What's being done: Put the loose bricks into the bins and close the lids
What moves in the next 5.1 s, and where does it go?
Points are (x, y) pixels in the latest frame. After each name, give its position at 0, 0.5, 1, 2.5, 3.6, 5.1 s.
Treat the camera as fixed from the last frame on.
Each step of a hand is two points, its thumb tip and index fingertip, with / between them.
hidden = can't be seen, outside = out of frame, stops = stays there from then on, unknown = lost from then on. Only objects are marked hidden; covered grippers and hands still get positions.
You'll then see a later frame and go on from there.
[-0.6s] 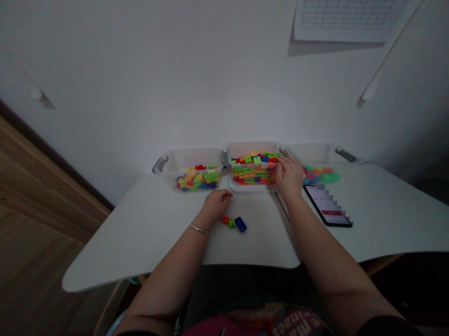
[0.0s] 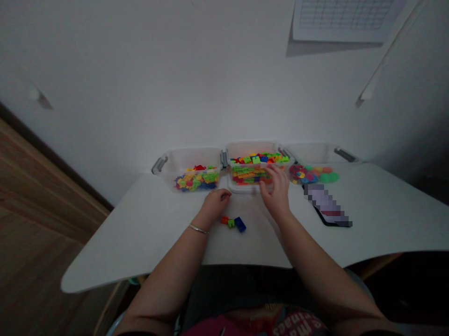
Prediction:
blue brick: (240, 224) (240, 221) (245, 204) (264, 156) (259, 155) (259, 155)
lime green brick: (231, 223) (231, 223) (231, 223) (231, 223) (231, 223) (252, 196)
left hand: (227, 197)/(231, 196) (225, 195)/(230, 193) (225, 195)/(230, 193) (224, 198)/(229, 195) (227, 194)/(232, 194) (237, 203)/(244, 200)
right hand: (263, 182)/(264, 167) (237, 234)/(232, 216) (246, 208)/(239, 201) (267, 164)/(267, 158) (233, 216)/(229, 213) (251, 200)/(250, 194)

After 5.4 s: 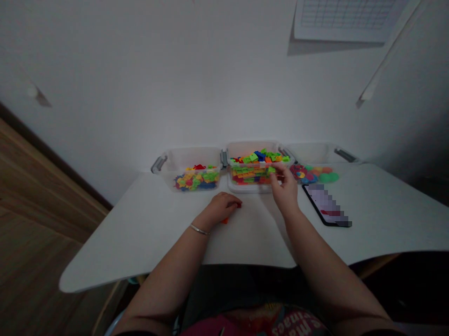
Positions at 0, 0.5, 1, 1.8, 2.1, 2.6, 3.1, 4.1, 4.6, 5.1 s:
orange brick: (225, 221) (225, 221) (225, 221) (225, 221) (225, 221) (225, 221) (225, 221) (234, 206) (259, 180) (267, 159)
small dark red brick: (239, 204) (234, 205) (233, 202) (236, 202) (246, 198) (273, 162) hidden hidden hidden hidden
left hand: (236, 205)/(242, 206) (233, 206)/(236, 202) (233, 202)/(232, 200) (232, 202)/(235, 201) (228, 197)/(230, 196) (225, 197)/(229, 198) (224, 191)/(228, 193) (223, 192)/(227, 193) stops
right hand: (271, 174)/(270, 167) (274, 167)/(271, 162) (249, 190)/(252, 173) (240, 206)/(237, 205) (249, 199)/(246, 199) (278, 161)/(275, 160) (271, 172)/(273, 160) (238, 209)/(232, 209) (258, 180)/(256, 177) (272, 161)/(267, 159)

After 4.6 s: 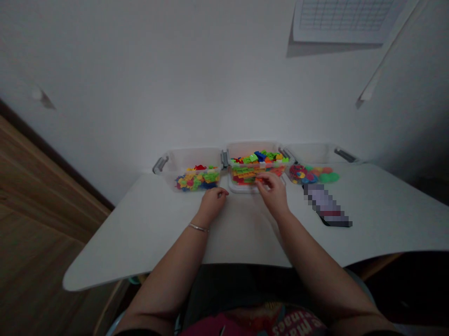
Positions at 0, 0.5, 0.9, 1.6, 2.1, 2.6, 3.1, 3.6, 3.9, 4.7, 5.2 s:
orange brick: (258, 181) (266, 161) hidden hidden hidden hidden hidden hidden hidden hidden hidden
clear bin of building bricks: (258, 166) (258, 166) (258, 166) (255, 168) (254, 169) (263, 182) (239, 216) (239, 221) (241, 221) stops
left hand: (223, 194)/(228, 195) (221, 194)/(226, 195) (222, 194)/(226, 195) (223, 195)/(227, 195) (221, 195)/(226, 195) (208, 184)/(213, 183) (201, 186)/(207, 183) (233, 240)/(246, 217) (235, 214)/(241, 195) (229, 214)/(241, 196) (228, 209)/(231, 196)
right hand: (257, 181)/(255, 178) (271, 162)/(266, 160) (262, 174)/(264, 160) (270, 172)/(270, 166) (270, 167)/(273, 169) (288, 184)/(293, 185) (269, 232)/(274, 233) (257, 241)/(254, 231) (249, 216)/(249, 215) (247, 216)/(236, 207) (281, 193)/(278, 176)

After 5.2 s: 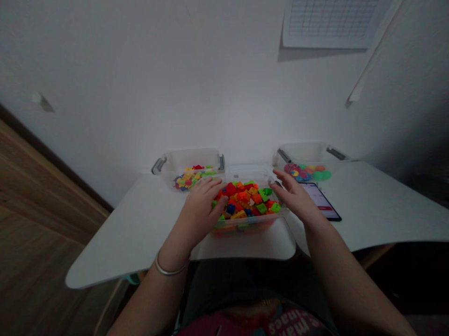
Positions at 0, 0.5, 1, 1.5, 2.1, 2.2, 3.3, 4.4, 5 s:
clear bin of building bricks: (241, 207) (220, 201) (219, 200) (205, 201) (206, 201) (206, 201) (241, 220) stops
white lid with gray handle: (249, 174) (249, 174) (249, 174) (254, 174) (256, 167) (258, 162) (246, 186) (260, 195) (240, 170)
left hand: (227, 197)/(230, 187) (248, 213)/(242, 197) (251, 218)/(239, 202) (231, 215)/(223, 200) (232, 215)/(226, 199) (231, 214)/(225, 196) (202, 214)/(195, 185) (200, 209)/(193, 196) (201, 190)/(187, 164)
right hand: (273, 185)/(271, 171) (268, 183)/(259, 175) (270, 189)/(269, 187) (274, 185)/(273, 186) (280, 172)/(277, 172) (284, 169)/(281, 169) (285, 201)/(282, 202) (299, 190)/(307, 173) (280, 163)/(288, 142)

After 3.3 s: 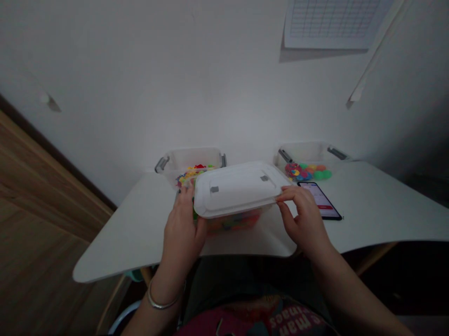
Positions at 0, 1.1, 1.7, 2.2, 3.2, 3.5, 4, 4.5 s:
clear bin of building bricks: (224, 216) (224, 216) (224, 216) (224, 216) (237, 226) (237, 227) stops
white lid with gray handle: (241, 188) (252, 198) (236, 173) (237, 189) (236, 194) stops
left hand: (200, 214)/(194, 186) (197, 209)/(191, 197) (199, 191)/(185, 165) (207, 201)/(200, 188) (197, 199)/(195, 186) (196, 200)/(193, 182) (199, 202)/(196, 180) (207, 202)/(203, 182)
right hand: (281, 202)/(278, 202) (295, 192)/(303, 174) (277, 164)/(285, 144) (268, 182)/(263, 171) (272, 187)/(271, 176) (275, 188)/(272, 176) (271, 194)/(271, 175) (271, 193)/(269, 177)

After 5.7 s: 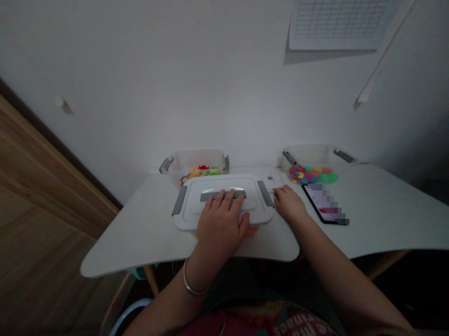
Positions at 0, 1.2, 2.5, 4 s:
clear bin of building bricks: (224, 229) (220, 233) (222, 232) (182, 238)
white lid with gray handle: (223, 199) (222, 200) (222, 222) (177, 236)
white lid with gray handle: (256, 176) (277, 176) (223, 194) (186, 200)
clear bin of colorful flower-shaped pieces: (196, 166) (196, 166) (196, 166) (218, 165)
left hand: (245, 214)/(244, 197) (239, 220)/(246, 204) (248, 220)/(247, 207) (238, 212)/(235, 200)
right hand: (276, 197)/(273, 191) (307, 188)/(308, 191) (276, 200)/(269, 188) (242, 179)/(237, 177)

